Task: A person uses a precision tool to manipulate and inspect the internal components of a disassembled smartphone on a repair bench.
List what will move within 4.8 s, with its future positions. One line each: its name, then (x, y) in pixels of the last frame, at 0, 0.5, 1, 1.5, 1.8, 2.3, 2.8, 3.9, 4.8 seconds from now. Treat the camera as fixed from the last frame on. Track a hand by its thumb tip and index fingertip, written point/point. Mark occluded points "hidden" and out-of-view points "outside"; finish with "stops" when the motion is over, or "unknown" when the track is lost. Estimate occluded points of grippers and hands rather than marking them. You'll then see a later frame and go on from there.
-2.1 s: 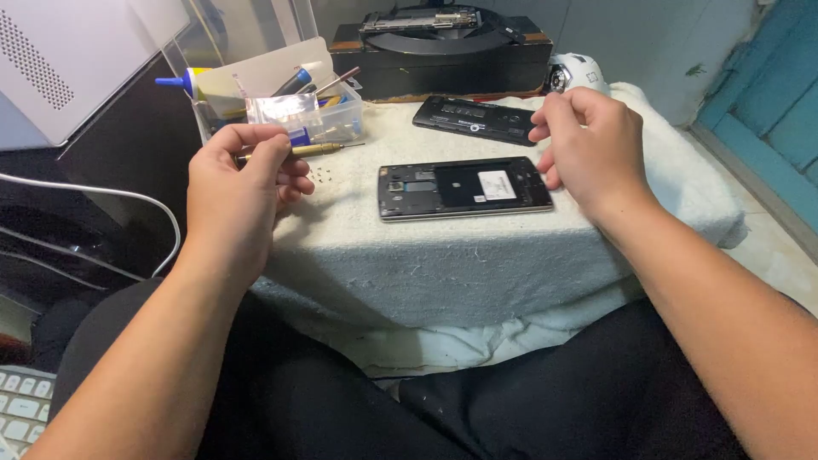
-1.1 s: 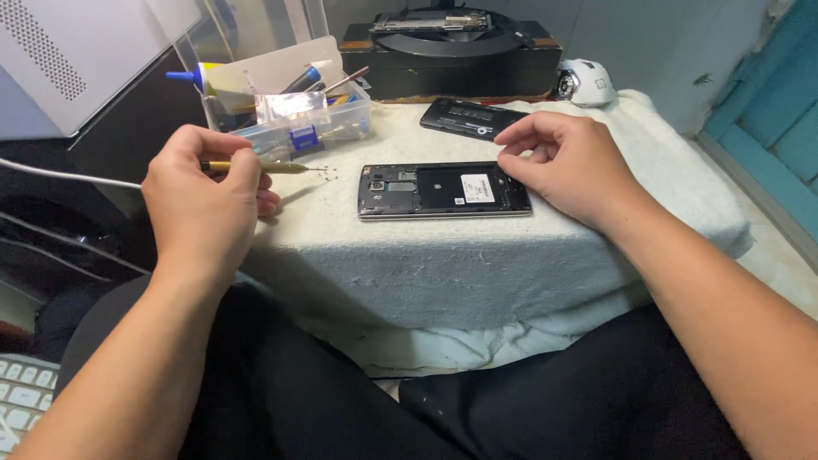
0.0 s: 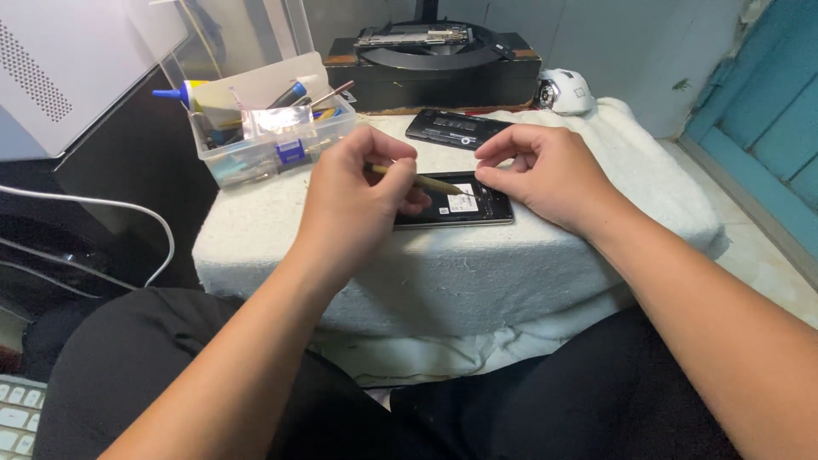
gold precision screwdriver: (418, 181) (430, 192) (429, 192) (430, 191) (430, 191) (428, 192) (427, 191) (433, 185) (485, 188)
left hand: (410, 162)/(410, 164) (419, 174)/(424, 170) (418, 175)/(425, 172) (422, 176)/(426, 171) (420, 177)/(427, 174) (420, 176)/(427, 171) (420, 171)/(424, 169) (425, 166)/(432, 166) (499, 150)/(493, 146)
right hand: (478, 174)/(477, 163) (483, 177)/(479, 156) (482, 178)/(480, 156) (481, 178)/(480, 156) (480, 178)/(479, 156) (481, 178)/(479, 157) (483, 178)/(479, 157) (480, 179)/(479, 158) (494, 184)/(489, 177)

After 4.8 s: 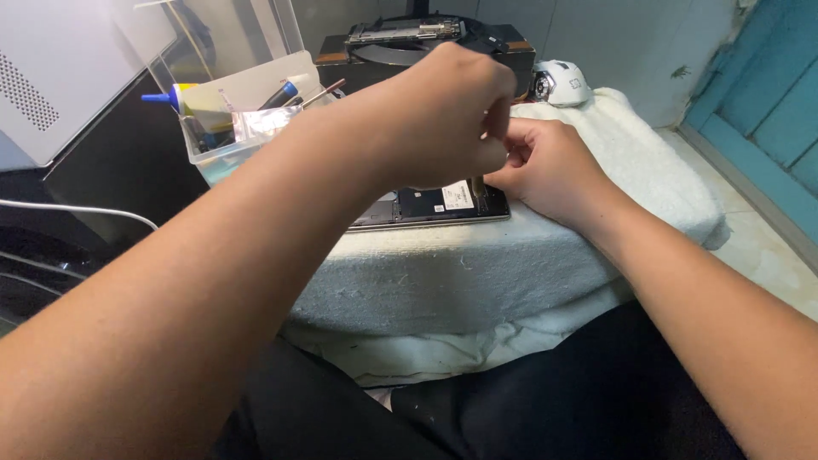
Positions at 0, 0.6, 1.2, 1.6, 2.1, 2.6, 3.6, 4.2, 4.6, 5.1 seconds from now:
gold precision screwdriver: (478, 183) (481, 199) (480, 199) (359, 184) (206, 165) (239, 175) (398, 168) stops
left hand: (490, 143)/(485, 140) (483, 144)/(515, 146) (477, 134)/(500, 142) (480, 149)/(521, 141) (223, 154)/(221, 146) (248, 167)/(248, 159) (386, 157)/(385, 133) (393, 159)/(391, 135) (396, 162)/(394, 137) (391, 157)/(389, 133)
right hand: (488, 178)/(482, 171) (477, 185)/(488, 174) (481, 183)/(500, 176) (481, 181)/(487, 173) (471, 162)/(469, 159) (476, 161)/(472, 159) (457, 191)/(453, 172) (453, 195)/(452, 186) (454, 196)/(455, 191) (453, 187)/(455, 170)

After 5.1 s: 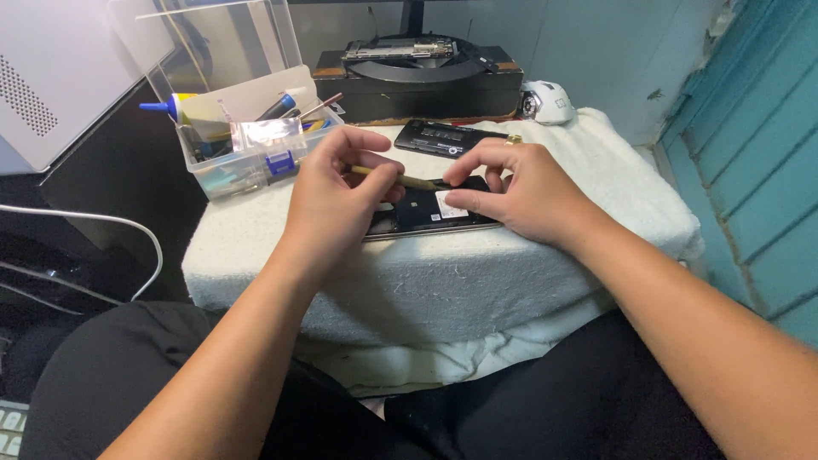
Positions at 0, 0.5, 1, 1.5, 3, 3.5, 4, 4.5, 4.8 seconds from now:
gold precision screwdriver: (400, 180) (385, 174) (383, 173) (383, 173) (386, 175) (380, 174) (381, 176) (394, 178) (454, 174)
left hand: (389, 171)/(387, 149) (375, 166)/(369, 145) (376, 163)/(367, 145) (371, 163)/(362, 145) (373, 167)/(367, 148) (368, 168)/(366, 150) (368, 170)/(364, 149) (381, 167)/(380, 146) (437, 144)/(452, 123)
right hand: (448, 201)/(449, 185) (458, 174)/(459, 164) (465, 175)/(461, 167) (472, 182)/(461, 172) (479, 169)/(462, 169) (484, 168)/(463, 166) (486, 182)/(464, 163) (491, 178)/(474, 165) (495, 175)/(480, 166)

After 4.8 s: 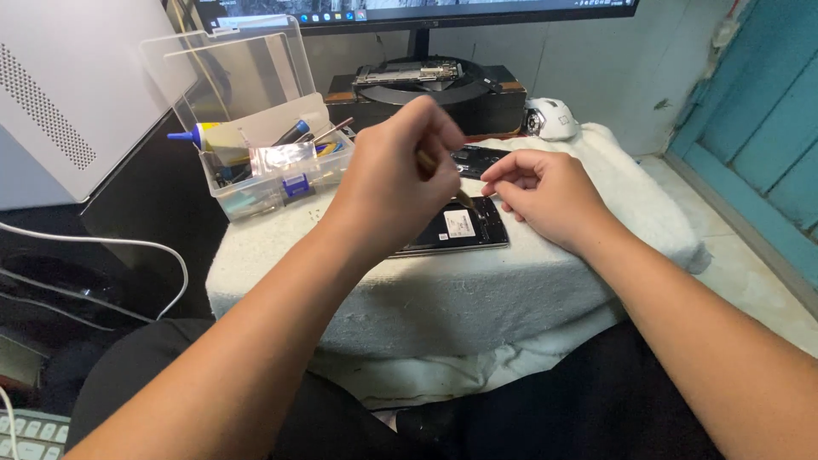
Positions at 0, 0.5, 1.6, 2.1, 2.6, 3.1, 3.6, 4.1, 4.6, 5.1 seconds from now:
gold precision screwdriver: (458, 193) (486, 171) (510, 216) (511, 220) (508, 218) (382, 181) (368, 195) stops
left hand: (441, 166)/(454, 146) (492, 181)/(509, 165) (516, 162)/(527, 186) (526, 174)/(536, 173) (518, 177)/(530, 182) (372, 166)/(373, 163) (354, 187)/(357, 165) (364, 180)/(359, 167) stops
right hand: (499, 190)/(484, 182) (496, 199)/(482, 182) (499, 201)/(485, 190) (498, 201)/(485, 190) (500, 202)/(484, 192) (478, 199)/(478, 184) stops

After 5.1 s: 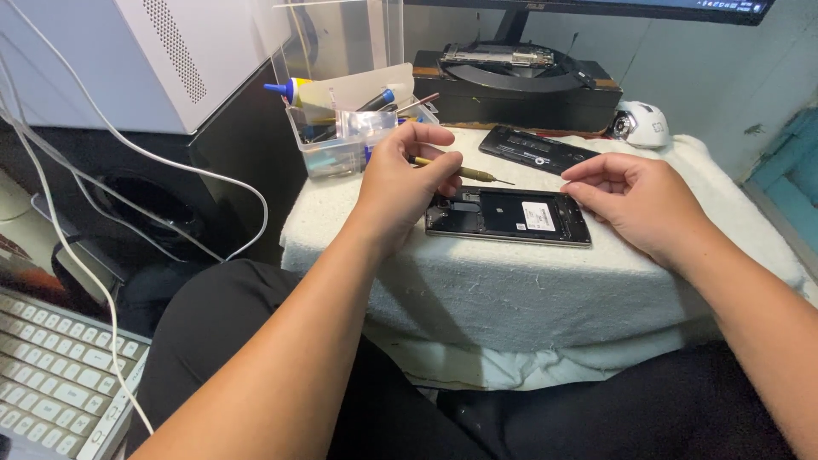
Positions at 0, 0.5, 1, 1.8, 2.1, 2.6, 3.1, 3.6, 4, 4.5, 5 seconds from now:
gold precision screwdriver: (459, 171) (457, 164) (294, 97) (372, 158) (493, 163) (507, 180) (510, 185) (505, 169) (549, 160) (575, 166) (591, 171)
left hand: (455, 158)/(450, 143) (454, 149)/(446, 135) (326, 96)/(320, 65) (382, 149)/(370, 132) (482, 153)/(479, 134) (502, 175)/(504, 150) (503, 179)/(505, 153) (493, 161)/(498, 138) (544, 151)/(560, 132) (583, 165)/(601, 144) (605, 174)/(620, 153)
right hand: (568, 192)/(561, 183) (572, 190)/(560, 184) (575, 184)/(561, 183) (564, 185)/(557, 180) (556, 200)/(549, 186) (544, 212)/(544, 197) (545, 213)/(550, 202) (578, 190)/(566, 160) (571, 190)/(564, 167) (572, 194)/(570, 170) (579, 202)/(569, 184)

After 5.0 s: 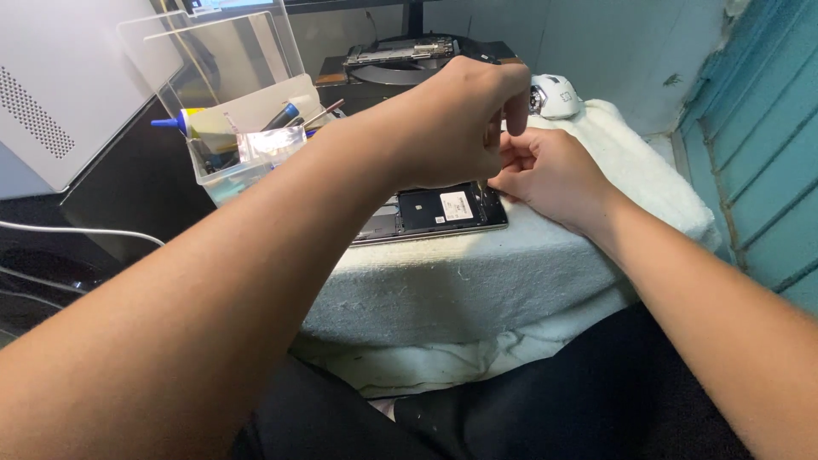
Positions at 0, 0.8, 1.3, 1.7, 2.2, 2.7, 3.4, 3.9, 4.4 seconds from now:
gold precision screwdriver: (486, 153) (483, 181) (482, 183) (483, 190) (249, 171) (256, 193) (387, 158) (413, 175) (412, 176)
left hand: (499, 154)/(509, 131) (500, 152)/(522, 140) (498, 155)/(517, 134) (484, 150)/(508, 136) (269, 155)/(269, 150) (241, 185)/(235, 170) (375, 144)/(370, 125) (406, 161)/(401, 142) (405, 166)/(402, 145)
right hand: (494, 183)/(481, 167) (493, 182)/(479, 174) (491, 183)/(479, 175) (496, 183)/(484, 178) (477, 174)/(473, 163) (486, 172)/(478, 158) (467, 188)/(464, 160) (465, 194)/(462, 179) (465, 195)/(465, 184)

